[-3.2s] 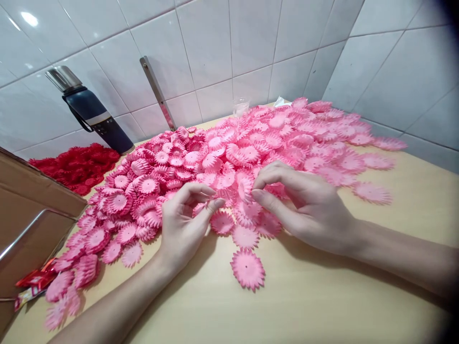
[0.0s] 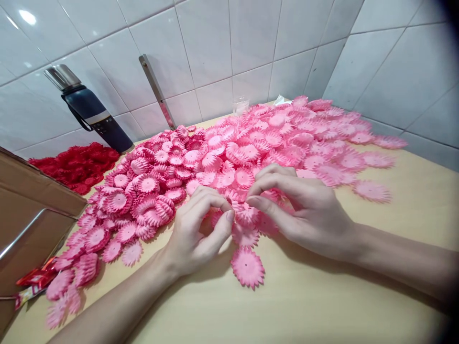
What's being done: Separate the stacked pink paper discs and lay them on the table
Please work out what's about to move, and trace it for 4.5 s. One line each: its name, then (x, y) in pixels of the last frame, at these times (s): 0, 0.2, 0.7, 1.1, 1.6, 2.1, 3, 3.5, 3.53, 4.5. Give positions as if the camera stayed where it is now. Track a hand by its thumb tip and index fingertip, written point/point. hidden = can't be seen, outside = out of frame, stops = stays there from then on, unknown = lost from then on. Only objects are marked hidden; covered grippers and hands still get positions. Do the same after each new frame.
left hand: (232, 213)/(234, 220) (234, 216)/(236, 219) (237, 220)/(240, 219) (237, 222)/(239, 221) (243, 224)/(244, 217) (244, 224)/(240, 219) (238, 218)/(239, 221) (241, 222)/(237, 225) (242, 222)/(238, 224) (248, 233)/(245, 225)
right hand: (251, 199)/(253, 205) (249, 208)/(250, 213) (249, 212)/(250, 218) (252, 210)/(253, 216) (252, 210)/(252, 217) (252, 213)/(251, 221) (252, 210)/(251, 217) (251, 212)/(250, 217) (251, 212)/(250, 217) (250, 216)/(255, 225)

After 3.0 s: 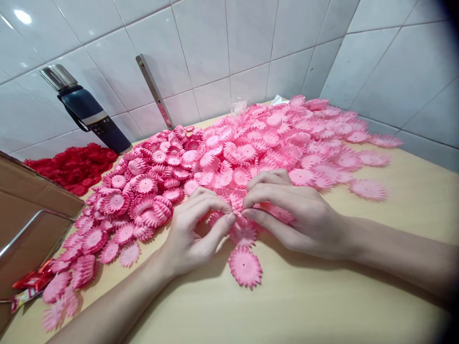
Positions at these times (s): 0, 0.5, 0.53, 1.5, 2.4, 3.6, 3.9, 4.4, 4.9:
stack of pink paper discs: (237, 204) (236, 206) (236, 206) (238, 207) (237, 207) (241, 201) (239, 203) (241, 187) (265, 162)
left hand: (235, 217)/(236, 220) (239, 222)/(234, 225) (239, 222)/(235, 224) (245, 233)/(242, 225) (238, 223)/(240, 224) (215, 207)/(214, 204) (228, 211)/(226, 207) (224, 208)/(218, 209) (201, 192)/(199, 190)
right hand: (249, 210)/(248, 217) (248, 212)/(247, 217) (248, 212)/(247, 216) (247, 215)/(252, 225) (242, 228)/(254, 227) (254, 198)/(254, 206) (248, 211)/(249, 219) (254, 190)/(257, 198) (272, 162)/(276, 172)

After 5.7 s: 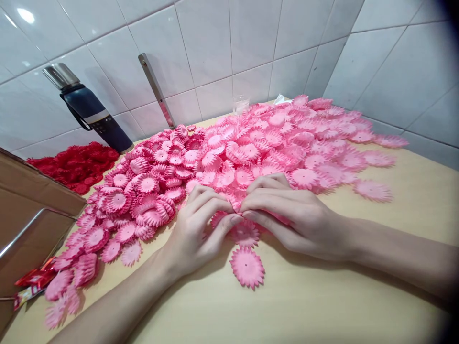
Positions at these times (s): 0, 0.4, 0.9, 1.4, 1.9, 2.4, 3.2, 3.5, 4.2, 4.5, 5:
stack of pink paper discs: (237, 204) (238, 202) (236, 199) (268, 175) (241, 199) (237, 205) (241, 204) stops
pink paper disc: hidden hidden hidden (205, 181) (213, 176) hidden hidden hidden hidden hidden hidden
left hand: (237, 216)/(237, 218) (231, 214)/(237, 219) (231, 213)/(237, 219) (196, 188)/(200, 196) (244, 222)/(236, 216) (240, 218)/(237, 219) (233, 220)/(242, 219) (242, 228)/(241, 223) (237, 225)/(242, 227) (236, 224)/(243, 224) (237, 227)/(246, 223)
right hand: (251, 214)/(246, 222) (249, 205)/(247, 209) (251, 207)/(250, 213) (278, 175)/(279, 187) (250, 205)/(250, 211) (252, 216)/(247, 224) (247, 218)/(248, 222) (248, 220)/(248, 226) stops

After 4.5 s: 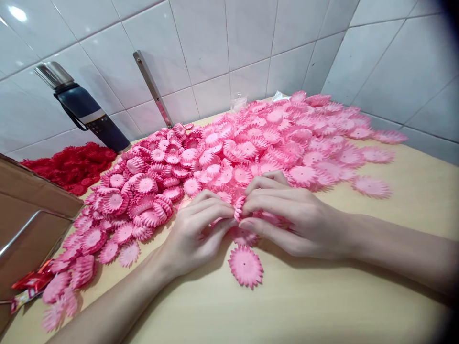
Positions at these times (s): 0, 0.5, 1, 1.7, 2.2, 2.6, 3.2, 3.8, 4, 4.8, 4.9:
left hand: (233, 223)/(241, 223) (234, 226)/(244, 222) (243, 228)/(240, 224) (239, 227)/(243, 226) (239, 232)/(242, 228) (230, 220)/(240, 220) (244, 231)/(245, 229) (242, 229)/(240, 225) (244, 229)/(240, 225) (235, 221)/(242, 221) (236, 220)/(241, 221)

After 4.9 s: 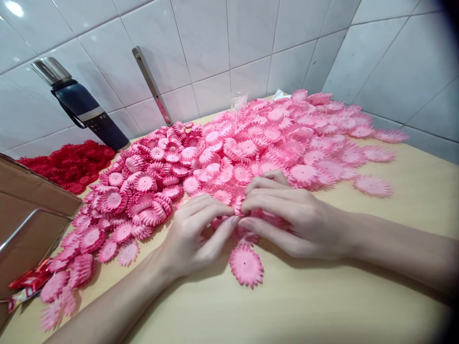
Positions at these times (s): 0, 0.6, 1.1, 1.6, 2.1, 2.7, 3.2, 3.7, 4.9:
left hand: (236, 219)/(242, 220) (235, 217)/(240, 216) (235, 217)/(240, 218) (235, 217)/(240, 220) (236, 218)/(238, 219) (243, 224)/(238, 224) (240, 222)/(238, 223) (241, 223)/(236, 224) (236, 219)/(241, 220)

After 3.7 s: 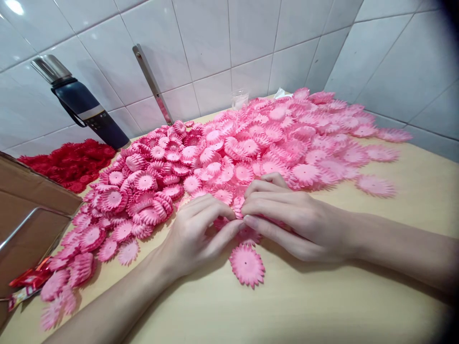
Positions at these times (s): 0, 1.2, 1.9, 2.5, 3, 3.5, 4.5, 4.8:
left hand: (243, 223)/(238, 224) (237, 219)/(242, 220) (236, 218)/(242, 225) (235, 214)/(238, 222) (236, 212)/(237, 218) (238, 217)/(243, 220) (229, 206)/(237, 210) (232, 209)/(237, 212)
right hand: (251, 221)/(249, 230) (251, 217)/(250, 228) (254, 217)/(253, 228) (255, 211)/(251, 219) (252, 214)/(248, 224) (249, 216)/(247, 227) (246, 218)/(241, 213) (246, 214)/(246, 218)

